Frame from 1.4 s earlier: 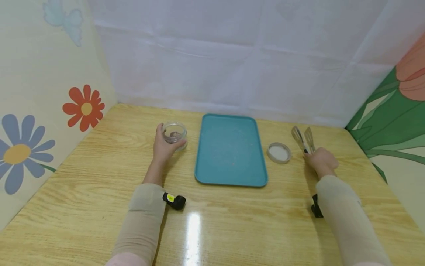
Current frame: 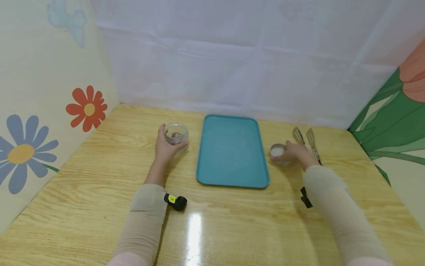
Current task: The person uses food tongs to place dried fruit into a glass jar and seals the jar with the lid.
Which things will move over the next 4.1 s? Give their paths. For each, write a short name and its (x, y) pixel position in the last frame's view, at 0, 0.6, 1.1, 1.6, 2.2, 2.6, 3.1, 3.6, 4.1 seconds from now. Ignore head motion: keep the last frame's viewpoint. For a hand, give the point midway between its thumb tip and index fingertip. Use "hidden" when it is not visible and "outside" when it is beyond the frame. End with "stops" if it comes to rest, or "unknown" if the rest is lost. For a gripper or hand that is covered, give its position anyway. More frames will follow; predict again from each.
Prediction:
clear glass jar with dried fruit: (177, 136) (177, 136) (176, 136) (180, 134) (197, 133) (211, 135) (220, 138) (223, 139) (223, 140)
round white jar lid: (280, 153) (280, 153) (282, 153) (280, 149) (260, 141) (246, 140) (242, 140) (242, 134) (232, 128)
left hand: (168, 132) (169, 133) (170, 133) (173, 131) (191, 129) (205, 133) (213, 137) (215, 138) (218, 137)
right hand: (273, 149) (273, 155) (274, 155) (274, 150) (253, 144) (239, 145) (236, 146) (234, 126) (222, 124)

